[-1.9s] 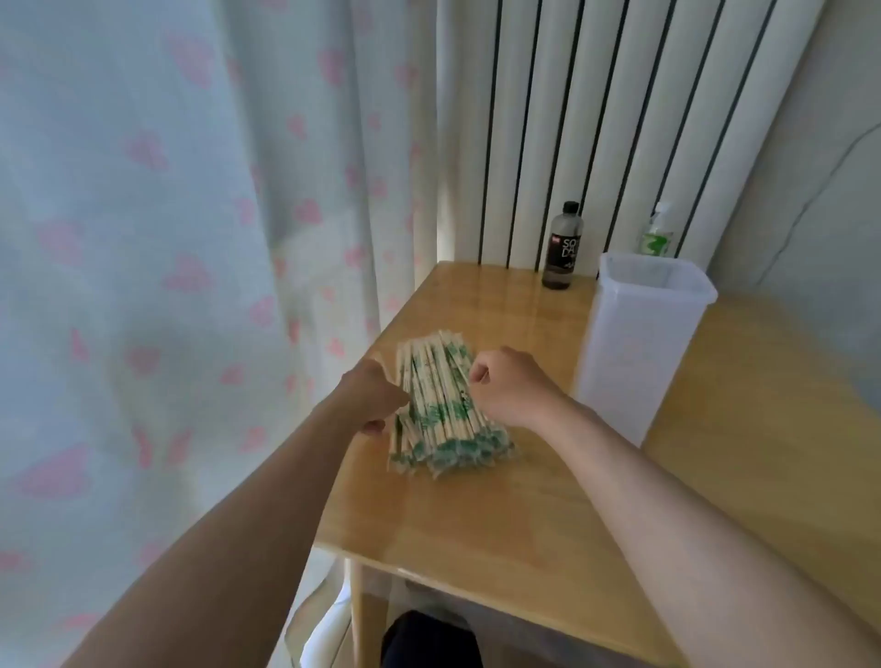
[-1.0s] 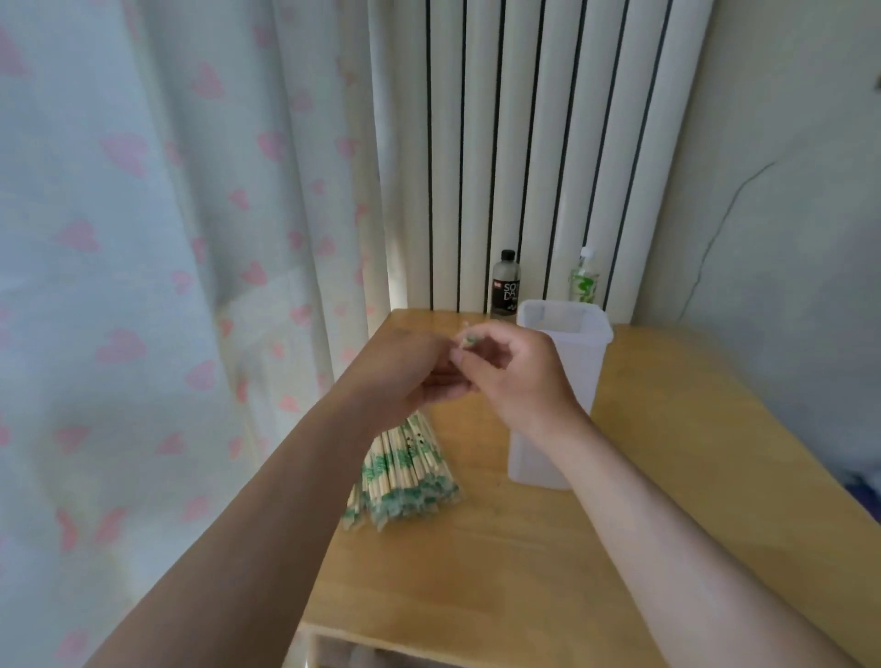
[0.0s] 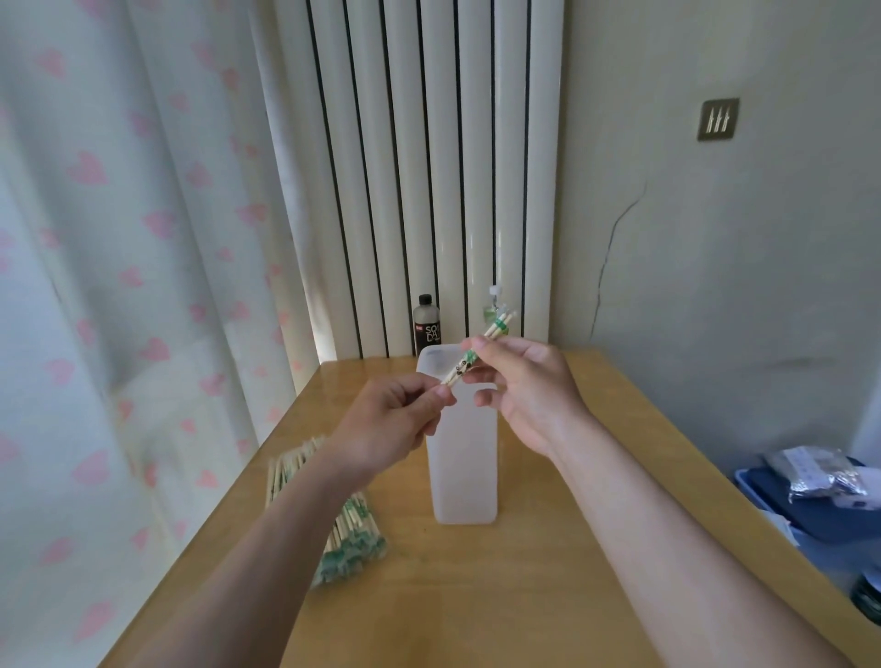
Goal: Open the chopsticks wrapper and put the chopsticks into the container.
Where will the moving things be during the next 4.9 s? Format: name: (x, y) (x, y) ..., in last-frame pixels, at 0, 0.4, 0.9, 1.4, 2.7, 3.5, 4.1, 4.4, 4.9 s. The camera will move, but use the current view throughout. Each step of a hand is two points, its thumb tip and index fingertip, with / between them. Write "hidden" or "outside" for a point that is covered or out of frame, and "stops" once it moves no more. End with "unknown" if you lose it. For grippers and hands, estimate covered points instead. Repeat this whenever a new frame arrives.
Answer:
pair of wooden chopsticks: (457, 373) (462, 375) (473, 366) (486, 369) (515, 297) (467, 453) stops
clear green-printed chopstick wrapper: (458, 372) (458, 377) (453, 381) (445, 399) (384, 342) (413, 353) (537, 404) (571, 428) (598, 489)
left hand: (445, 388)/(452, 409) (448, 389)/(455, 408) (444, 390)/(451, 412) (448, 405)/(444, 428) (385, 346)/(397, 363) (419, 360)/(422, 384) (547, 388)/(553, 414) (566, 432)/(573, 445) (595, 481)/(594, 485)
right hand: (474, 341)/(462, 350) (479, 333)/(459, 345) (483, 335)/(461, 350) (498, 336)/(478, 351) (565, 241)/(552, 267) (477, 326)/(493, 355) (547, 350)/(545, 355) (597, 370)/(599, 374) (636, 488)/(628, 488)

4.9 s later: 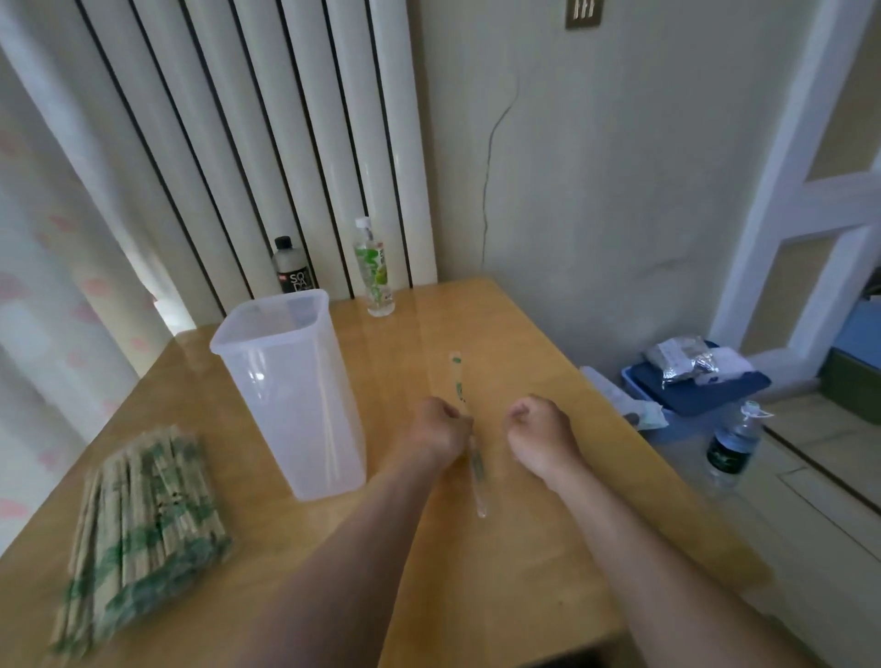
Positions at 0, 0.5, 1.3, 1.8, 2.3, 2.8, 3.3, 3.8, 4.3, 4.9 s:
clear green-printed chopstick wrapper: (468, 431) (471, 439) (459, 455) stops
pair of wooden chopsticks: hidden hidden hidden (140, 517) (219, 412) (304, 367) (296, 372) (302, 368) (298, 382) (320, 367)
clear green-printed chopstick wrapper: hidden hidden hidden (140, 517) (219, 412) (312, 358) (293, 376) (294, 377) (290, 390) (310, 376)
left hand: (470, 420)/(468, 425) (460, 416)/(451, 435) (91, 557)/(112, 566) (96, 538)/(123, 523) (222, 426)/(227, 438) (255, 399)/(254, 436) (256, 389)/(261, 419) (265, 390)/(278, 413) (270, 398)/(281, 401) (268, 401)/(277, 428)
right hand: (511, 419)/(503, 421) (511, 422)/(502, 431) (186, 511)/(196, 542) (186, 513)/(184, 531) (209, 395)/(214, 409) (329, 322)/(327, 333) (295, 354)/(293, 358) (298, 363)/(293, 370) (282, 387)/(281, 393) (318, 355)/(318, 356)

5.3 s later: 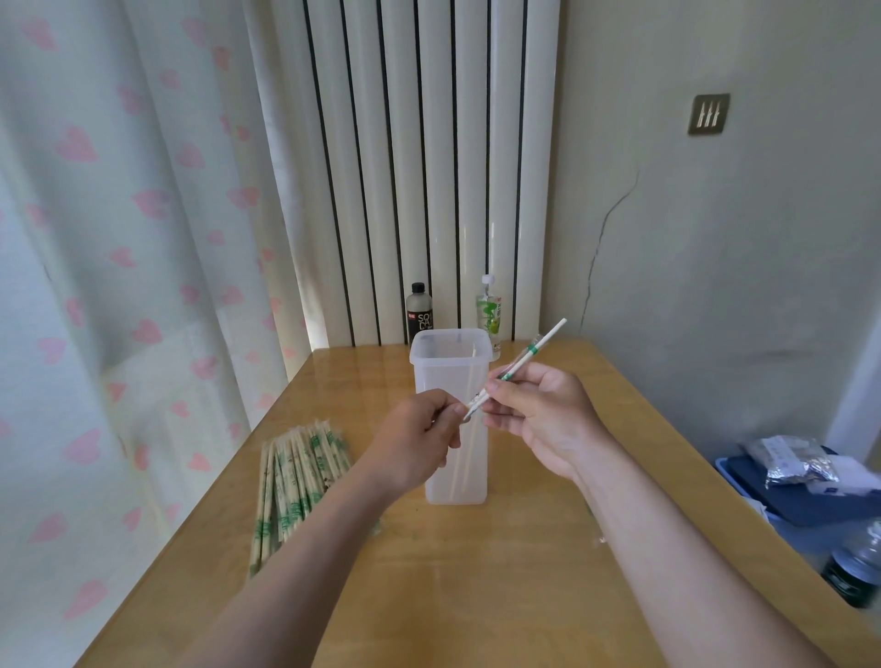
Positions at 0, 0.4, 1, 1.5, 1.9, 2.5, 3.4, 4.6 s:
pair of wooden chopsticks: (494, 387) (512, 374) (507, 368) (508, 364) (502, 362) (473, 377) (468, 392) (494, 395)
clear green-printed chopstick wrapper: (485, 395) (503, 381) (501, 373) (504, 368) (502, 364) (476, 373) (450, 404) (434, 421)
left hand: (457, 406)/(461, 425) (456, 414)/(464, 427) (451, 420)/(464, 440) (454, 431)/(466, 443) (462, 431)/(471, 443) (415, 399)/(432, 415) (422, 429)/(424, 429) (387, 438)/(385, 445)
right hand: (485, 386)/(487, 382) (507, 368)/(512, 362) (499, 367)/(500, 359) (494, 372)/(492, 367) (482, 380)/(482, 381) (438, 406)/(442, 410) (497, 343)/(468, 356) (555, 342)/(515, 355)

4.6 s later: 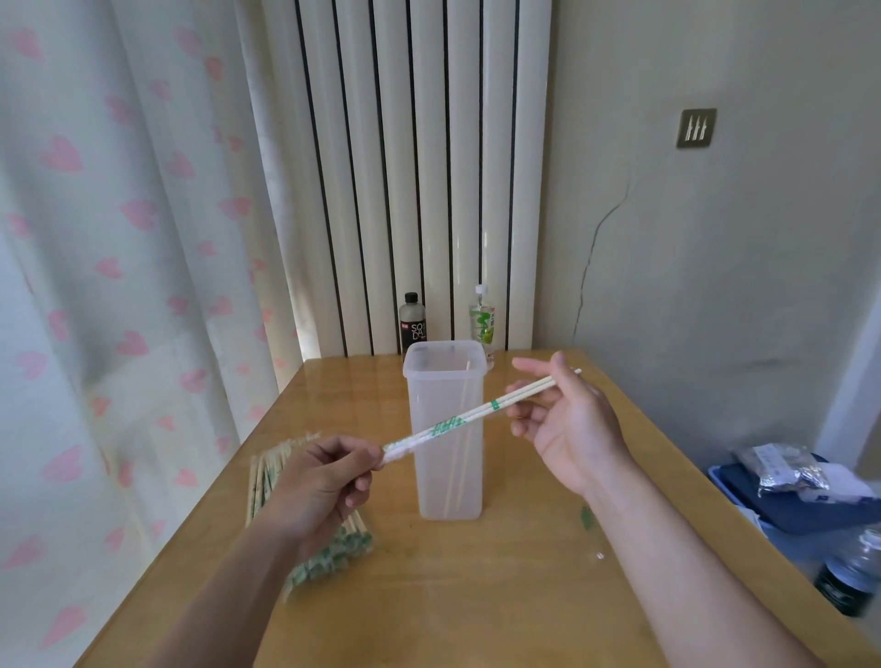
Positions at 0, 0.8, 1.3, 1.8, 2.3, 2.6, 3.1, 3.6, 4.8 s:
pair of wooden chopsticks: (489, 408) (493, 344) (466, 430) stops
clear green-printed chopstick wrapper: (428, 435) (358, 359) (416, 358) (573, 436) (554, 476) (564, 484) (549, 481) stops
left hand: (379, 454)/(378, 461) (327, 378)/(322, 379) (374, 380)/(369, 381) (527, 474)/(531, 484) (550, 496)/(551, 517) (580, 508)/(554, 530) (455, 505)/(441, 529) (316, 540)/(315, 521) (319, 543)/(316, 526)
right hand: (550, 355)/(510, 368) (527, 282)/(511, 317) (523, 303)/(505, 332) (614, 390)/(605, 399) (621, 461)/(612, 467) (617, 467)/(608, 473) (494, 495)/(503, 506) (357, 503)/(360, 514) (342, 516)/(359, 527)

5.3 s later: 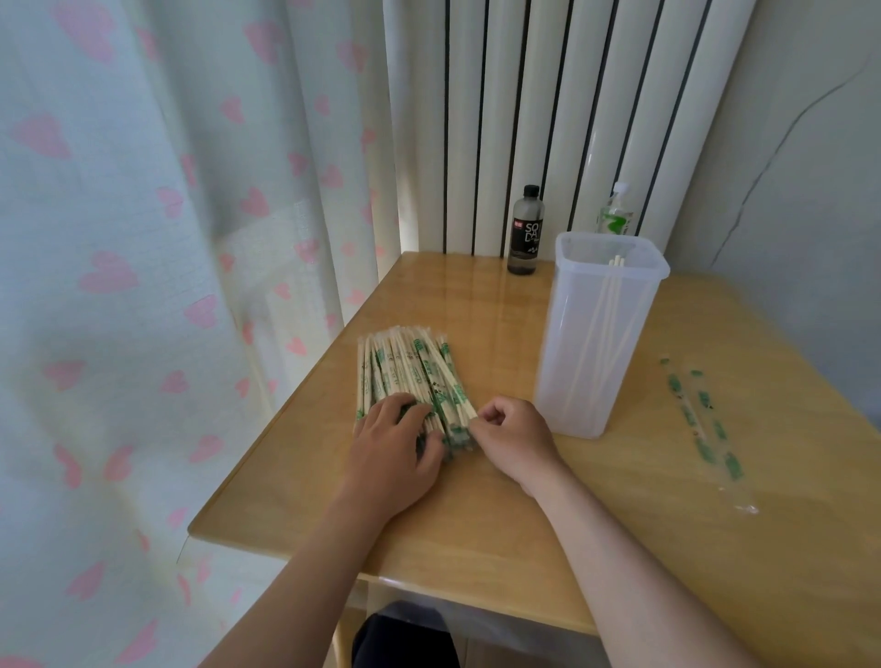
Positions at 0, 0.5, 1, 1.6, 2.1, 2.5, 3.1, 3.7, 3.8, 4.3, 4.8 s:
pair of wooden chopsticks: (452, 386) (488, 370) (587, 385) (592, 383) (597, 381) (661, 374) (711, 210) (590, 336) stops
clear green-printed chopstick wrapper: (452, 386) (490, 370) (603, 384) (603, 385) (591, 387) (454, 328) (530, 260) (672, 330) (703, 350) (688, 418) (698, 421)
left hand: (431, 432)/(426, 415) (465, 415)/(453, 361) (592, 386)/(576, 390) (598, 382)/(585, 400) (579, 383)/(566, 404) (435, 330)/(436, 358) (520, 266)/(528, 296) (658, 334)/(663, 356) (693, 353)/(695, 376) (692, 403)/(692, 411) (692, 396)/(691, 410)
right hand: (471, 422)/(473, 429) (540, 399)/(546, 424) (639, 365)/(618, 369) (621, 370)/(603, 372) (668, 346)/(636, 343) (778, 348)/(747, 356) (831, 126)/(800, 158) (714, 266)/(694, 273) (727, 300)/(729, 305) (797, 440)/(784, 441) (779, 445)/(771, 452)

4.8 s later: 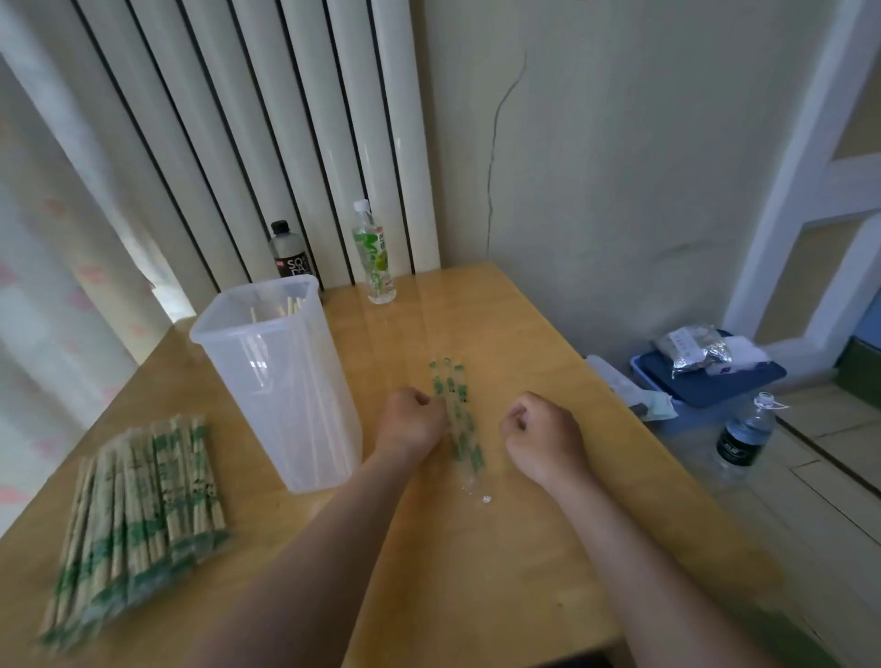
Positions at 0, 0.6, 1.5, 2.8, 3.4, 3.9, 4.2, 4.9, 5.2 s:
pair of wooden chopsticks: hidden (150, 494) (142, 493) (312, 402) (331, 400) (372, 402) (391, 377) (317, 233) (281, 340)
clear green-printed chopstick wrapper: hidden (150, 494) (142, 493) (280, 424) (288, 432) (287, 445) (224, 418) (131, 341) (145, 369)
left hand: (435, 399)/(438, 414) (256, 511)/(252, 531) (101, 556)/(115, 523) (237, 450)/(243, 460) (279, 458)/(280, 417) (282, 452)/(292, 449) (210, 405)/(234, 408) (144, 342)/(165, 363) (157, 369)/(177, 389)
right hand: (512, 418)/(507, 428) (261, 495)/(279, 522) (175, 486)/(174, 496) (322, 383)/(319, 391) (311, 404)/(314, 422) (429, 362)/(423, 364) (461, 343)/(458, 345) (366, 176)/(358, 200) (283, 260)/(305, 293)

